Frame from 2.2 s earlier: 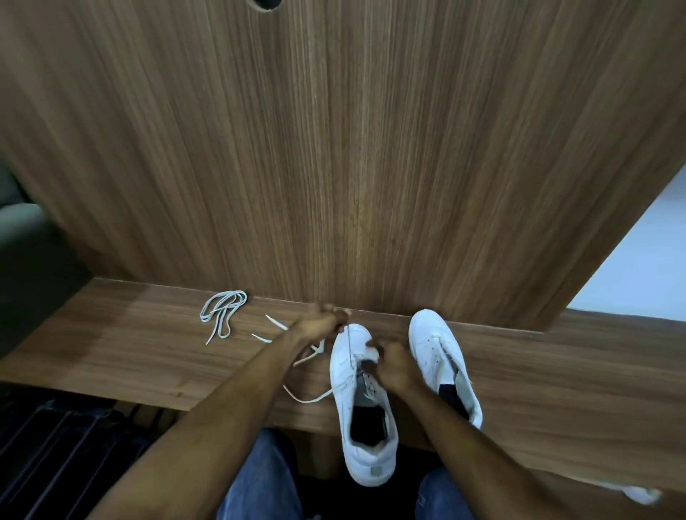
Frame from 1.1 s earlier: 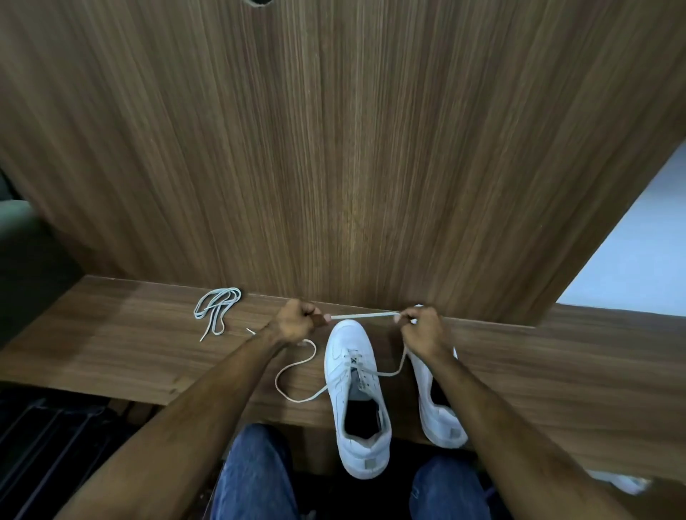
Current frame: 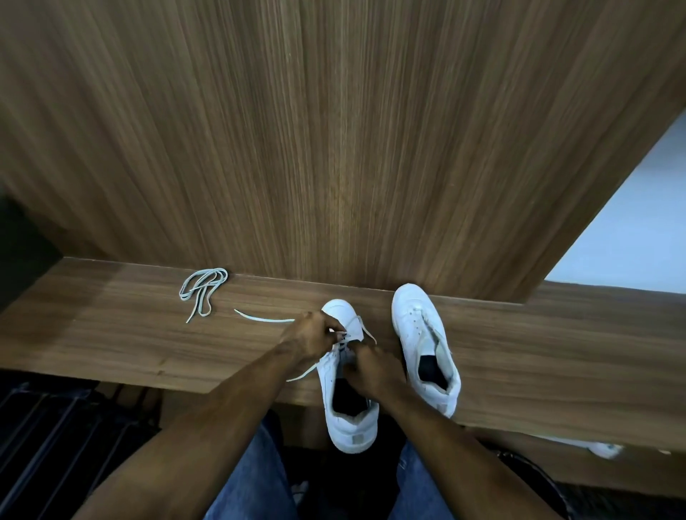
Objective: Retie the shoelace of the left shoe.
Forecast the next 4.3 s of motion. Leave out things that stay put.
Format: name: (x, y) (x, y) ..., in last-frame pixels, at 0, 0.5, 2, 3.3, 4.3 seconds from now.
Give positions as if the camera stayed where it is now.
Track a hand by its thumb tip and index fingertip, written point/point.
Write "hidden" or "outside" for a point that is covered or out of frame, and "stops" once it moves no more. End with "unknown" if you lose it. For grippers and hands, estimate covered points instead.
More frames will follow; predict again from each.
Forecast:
white shoelace: (340, 341) (350, 341) (355, 343) (358, 338) (356, 338)
left hand: (342, 336)/(346, 337) (344, 341)/(348, 345) (348, 345)/(343, 347) (350, 349)/(347, 343) (346, 352)/(334, 342)
right hand: (348, 360)/(350, 351) (360, 346)/(358, 353) (368, 349)/(362, 351) (366, 344)/(357, 347) (412, 287)/(407, 287)

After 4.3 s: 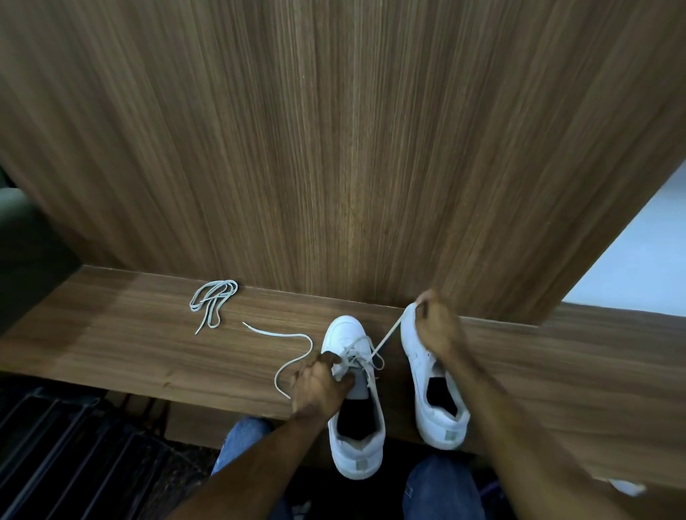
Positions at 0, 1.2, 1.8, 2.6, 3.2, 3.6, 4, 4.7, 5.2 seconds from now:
left hand: (352, 372)/(340, 360) (343, 368)/(339, 371) (342, 368)/(337, 369) (341, 378)/(338, 387) (327, 369)/(326, 369) (320, 360)/(312, 356) (349, 361)/(353, 360) (331, 349)/(321, 360) (342, 345)/(343, 351)
right hand: (422, 307)/(417, 306) (370, 368)/(368, 377) (401, 338)/(401, 322) (383, 369)/(377, 359) (378, 368)/(379, 362) (388, 371)/(387, 365) (382, 341)/(381, 329) (418, 341)/(418, 329) (397, 333)/(389, 334)

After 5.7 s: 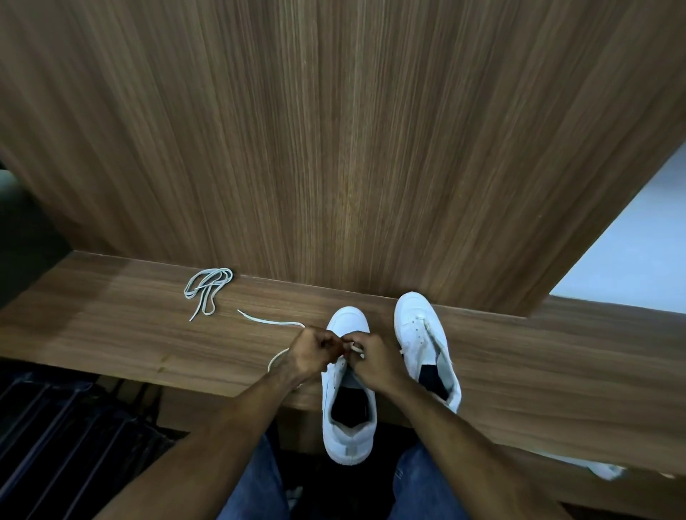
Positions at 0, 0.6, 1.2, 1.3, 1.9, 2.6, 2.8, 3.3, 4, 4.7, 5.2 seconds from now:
left hand: (349, 346)/(348, 354) (344, 360)/(342, 363) (338, 367)/(338, 373) (336, 366)/(340, 371) (304, 302)/(311, 303) (341, 349)/(336, 357) (296, 281)/(302, 288) (340, 352)/(333, 367) (331, 366)/(312, 352) (349, 304)/(352, 305) (318, 319)/(319, 328)
right hand: (349, 352)/(338, 346) (360, 353)/(353, 353) (354, 357)/(347, 361) (354, 359)/(344, 362) (349, 373)/(359, 357) (348, 373)/(361, 369) (347, 375)/(361, 369) (348, 374)/(360, 370) (349, 376)/(363, 372) (351, 355)/(357, 344) (395, 335)/(392, 334)

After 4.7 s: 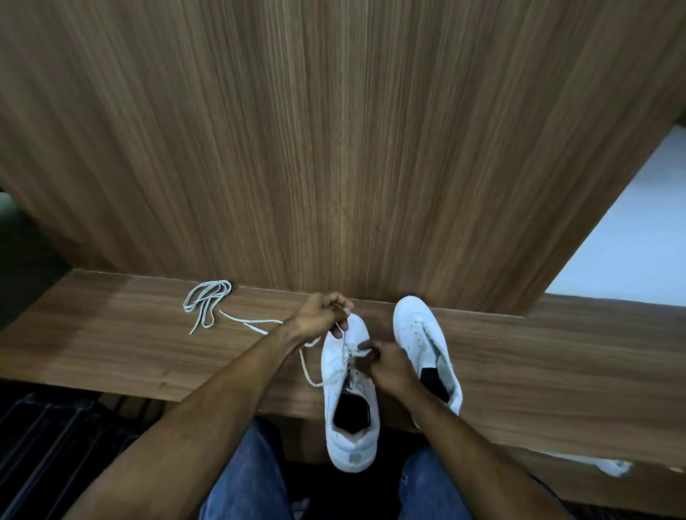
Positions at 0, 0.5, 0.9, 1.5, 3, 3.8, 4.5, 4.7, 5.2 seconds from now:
white shoelace: (347, 354) (351, 356) (350, 358) (349, 359) (361, 360) (359, 360) stops
left hand: (346, 311)/(349, 313) (316, 328)/(317, 337) (339, 335)/(337, 342) (281, 298)/(279, 300) (358, 365)/(354, 365) (354, 372)/(341, 358) (347, 367)/(336, 376) stops
right hand: (349, 362)/(356, 351) (393, 340)/(390, 339) (370, 338)/(361, 345) (408, 338)/(398, 341) (372, 369)/(367, 372) (407, 330)/(397, 325) (369, 364)/(369, 362) (413, 313)/(406, 310) (373, 376)/(363, 360)

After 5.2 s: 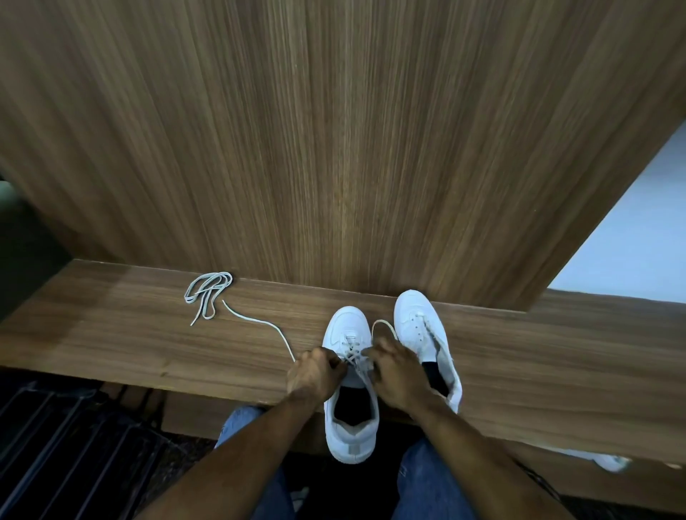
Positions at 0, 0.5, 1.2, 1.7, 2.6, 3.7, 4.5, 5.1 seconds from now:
white shoelace: (355, 355) (354, 354) (352, 354) (375, 341) (354, 348) (351, 360) stops
left hand: (345, 360)/(334, 368) (345, 357)/(338, 376) (323, 349)/(318, 345) (382, 341)/(387, 347) (341, 345)/(340, 356) (345, 366)/(344, 377) (336, 367)/(339, 373) (336, 363)/(338, 366)
right hand: (373, 369)/(363, 353) (402, 352)/(392, 344) (385, 364)/(384, 357) (381, 309)/(385, 292) (389, 333)/(383, 335) (357, 360)/(357, 363) (351, 367)/(345, 365) (350, 361)/(346, 361)

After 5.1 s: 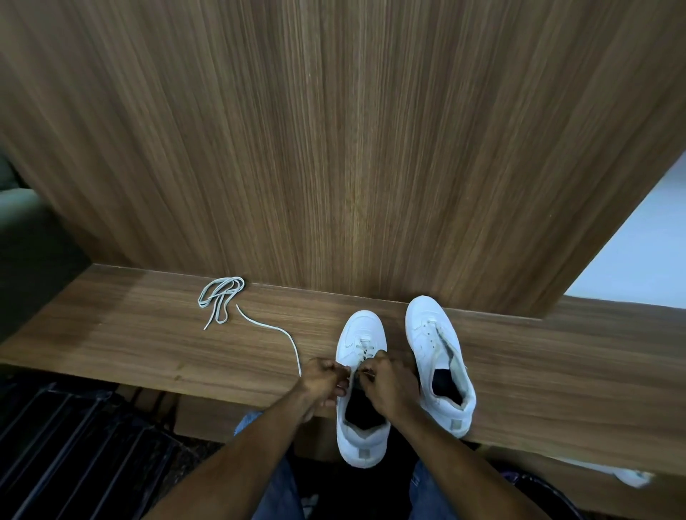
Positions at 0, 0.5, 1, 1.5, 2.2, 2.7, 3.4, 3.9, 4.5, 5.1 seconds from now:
white shoelace: (358, 366) (350, 361) (358, 362) (348, 358) (350, 359) (350, 357) (358, 353) (361, 351) stops
left hand: (347, 369)/(350, 372) (275, 297)/(288, 294) (354, 361)/(347, 369) (269, 267)/(270, 265) (337, 349)/(339, 353) (328, 348)/(331, 355) (359, 342)/(349, 357) (368, 280)/(356, 295) (365, 330)/(357, 341) (328, 294)/(319, 297)
right hand: (362, 368)/(358, 367) (367, 381)/(382, 386) (369, 383)/(384, 392) (370, 385)/(382, 388) (371, 384)/(384, 390) (375, 383)/(383, 388) (366, 387)/(387, 393) (385, 306)/(383, 313) (371, 335)/(372, 346) (382, 346)/(376, 335)

